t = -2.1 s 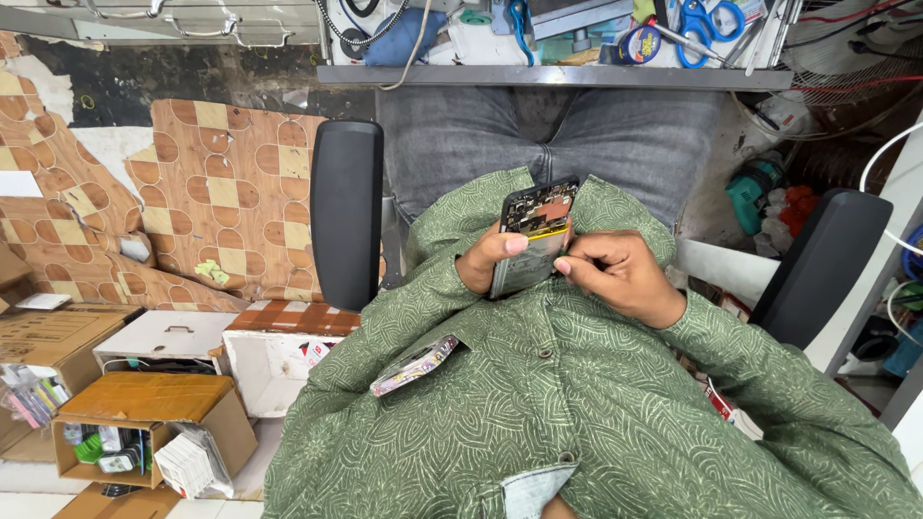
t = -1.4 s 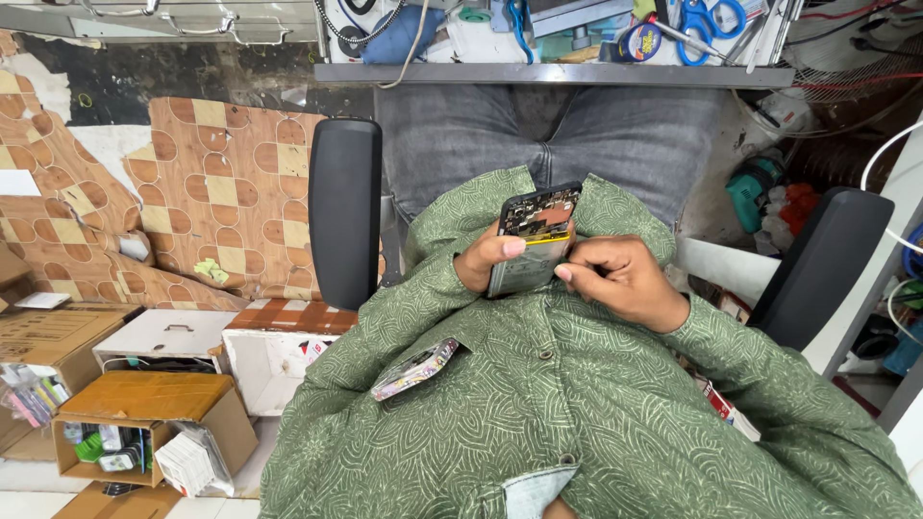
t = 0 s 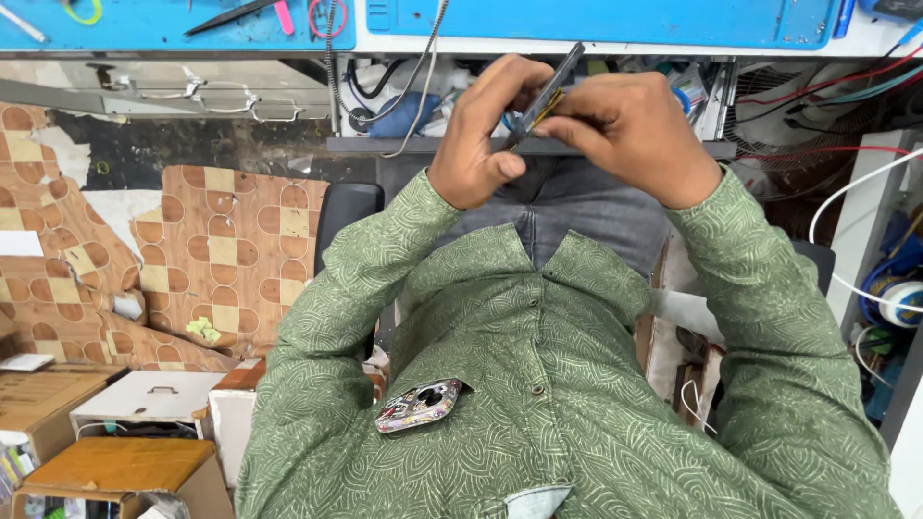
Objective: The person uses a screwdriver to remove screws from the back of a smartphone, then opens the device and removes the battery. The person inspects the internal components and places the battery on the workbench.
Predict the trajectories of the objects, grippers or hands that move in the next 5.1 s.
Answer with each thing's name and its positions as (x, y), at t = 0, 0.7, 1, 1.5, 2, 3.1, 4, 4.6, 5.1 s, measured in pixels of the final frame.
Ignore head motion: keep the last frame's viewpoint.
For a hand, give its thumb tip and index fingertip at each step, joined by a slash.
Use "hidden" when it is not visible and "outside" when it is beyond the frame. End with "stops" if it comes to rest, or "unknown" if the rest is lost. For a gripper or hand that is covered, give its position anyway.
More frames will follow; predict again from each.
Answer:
opened smartphone with exposed circuit board: (539, 104) (536, 113) (528, 116) (525, 112) (518, 106) (518, 100) (495, 76) (455, 74) (455, 59)
white and silver phone battery with yellow edges: (539, 118) (542, 139) (534, 146) (533, 145) (525, 143) (526, 147) (489, 173) (448, 143) (482, 146)
left hand: (512, 167)/(542, 81) (512, 161)/(551, 93) (507, 161)/(545, 94) (497, 156)/(543, 94) (495, 142)/(538, 97) (491, 145)/(547, 85) (462, 111)/(518, 53) (385, 39)/outside (416, 90)/(482, 22)
right hand: (542, 133)/(555, 113) (553, 144)/(561, 140) (550, 147)/(565, 145) (550, 146)/(570, 151) (547, 148)/(566, 155) (549, 151)/(571, 157) (502, 221)/(534, 224) (420, 193)/(452, 206) (505, 178)/(511, 153)

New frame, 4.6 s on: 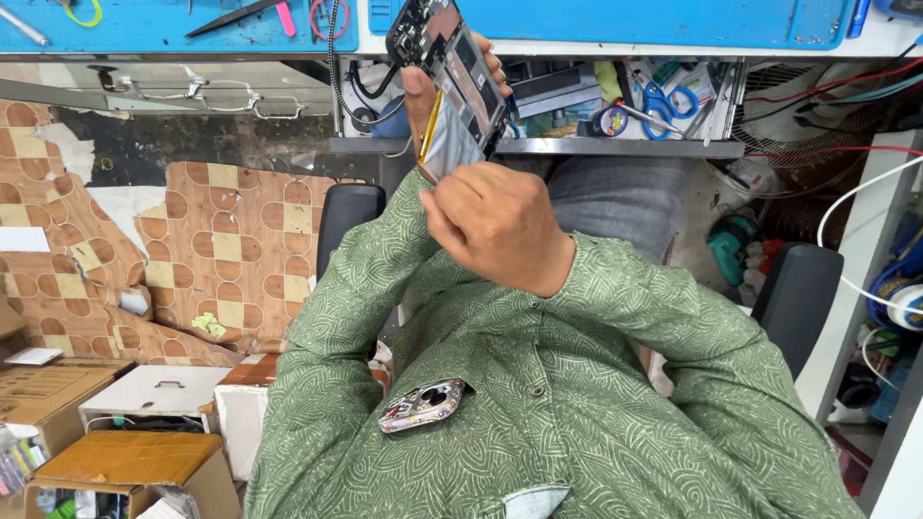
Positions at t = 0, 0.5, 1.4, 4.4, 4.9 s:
opened smartphone with exposed circuit board: (459, 75) (458, 60) (432, 27) (480, 165) (503, 148)
white and silver phone battery with yellow edges: (451, 144) (484, 149) (552, 56) outside outside
left hand: (387, 40)/outside (419, 93)/(485, 21) (500, 77)/outside (414, 132)/(506, 120) (504, 136)/(496, 109)
right hand: (423, 196)/(455, 209) (508, 181)/(515, 155) (559, 54)/(558, 39) outside (533, 185)/(544, 135)

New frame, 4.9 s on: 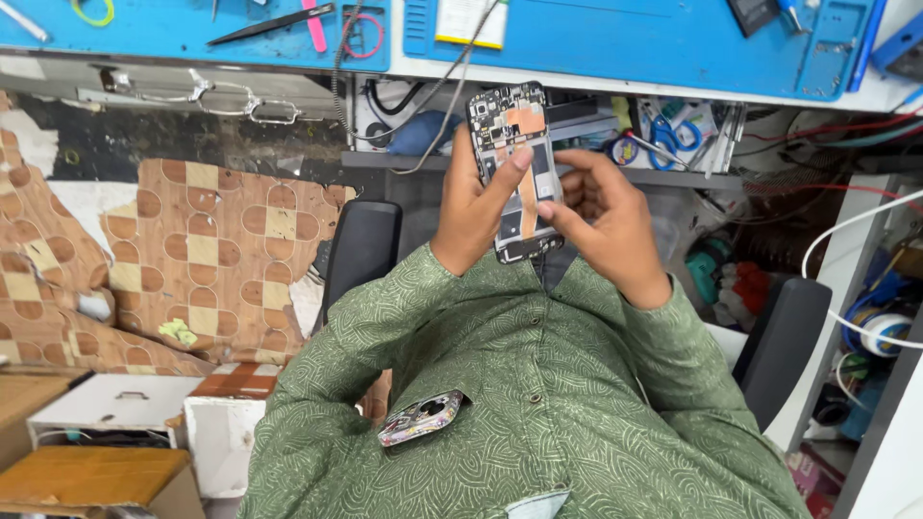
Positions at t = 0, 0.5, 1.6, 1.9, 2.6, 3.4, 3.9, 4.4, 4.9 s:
opened smartphone with exposed circuit board: (516, 170) (600, 98) (571, 59) (570, 44) (594, 39) (595, 11) (598, 14) stops
left hand: (520, 159)/(510, 131) (562, 96)/(569, 90) (526, 101)/(549, 109) (522, 105)/(539, 117) (545, 136)/(575, 118) (568, 154)/(588, 124) (567, 163)/(588, 138) (567, 163)/(584, 141) (568, 163)/(583, 144)
right hand: (544, 207)/(555, 159) (624, 99)/(620, 75) (599, 125)/(601, 76) (610, 101)/(606, 72) (583, 113)/(646, 50) (626, 82)/outside (630, 81)/outside (626, 88)/outside (643, 92)/outside

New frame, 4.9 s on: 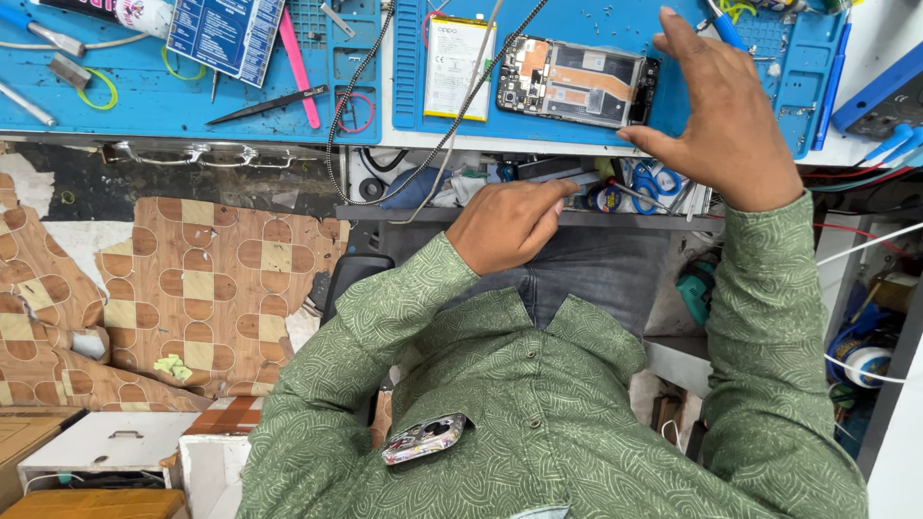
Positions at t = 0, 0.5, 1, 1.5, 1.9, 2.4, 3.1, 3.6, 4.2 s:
opened smartphone with exposed circuit board: (577, 82) (577, 82) (577, 82) (577, 82) (577, 82) (547, 94) outside outside outside
white and silver phone battery with yellow edges: (459, 68) (459, 68) (459, 68) (459, 68) (459, 68) (459, 68) (459, 68) (461, 51) outside
left hand: (554, 208)/(568, 189) (556, 208)/(571, 189) (604, 165)/(609, 69) (564, 133)/(599, 7) (566, 147)/(605, 15) (547, 149)/outside (458, 130)/outside (485, 103)/outside outside
right hand: (624, 140)/(674, 16) (633, 138)/(695, 17) (612, 125)/(679, 32) (644, 125)/(714, 46) (589, 161)/(644, 55) (569, 150)/(606, 21) (542, 50)/outside (573, 17)/outside (545, 10)/outside

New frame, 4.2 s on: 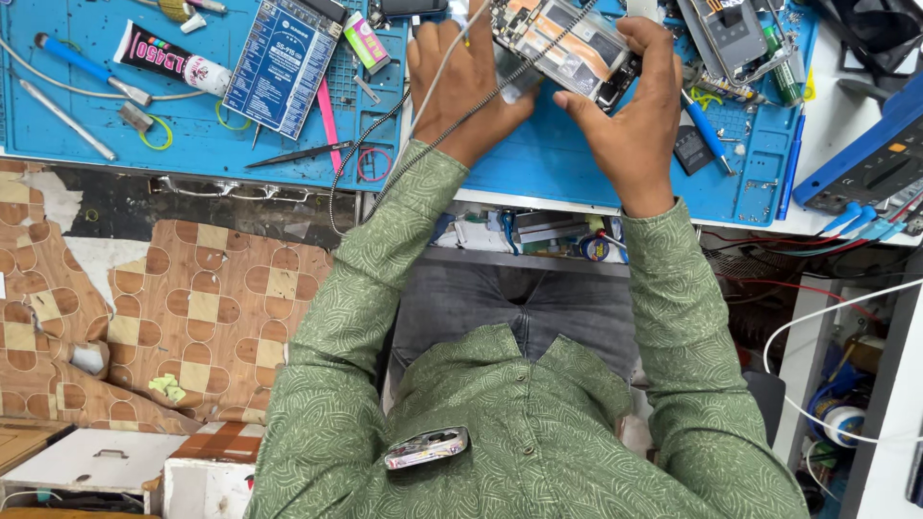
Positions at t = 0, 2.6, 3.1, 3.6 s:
opened smartphone with exposed circuit board: (568, 43) hidden hidden (550, 22)
white and silver phone battery with yellow edges: (513, 76) (528, 41) stops
left hand: (548, 76)/outside (554, 247)/(549, 194) (543, 289)/(539, 243) (536, 287)/(531, 246)

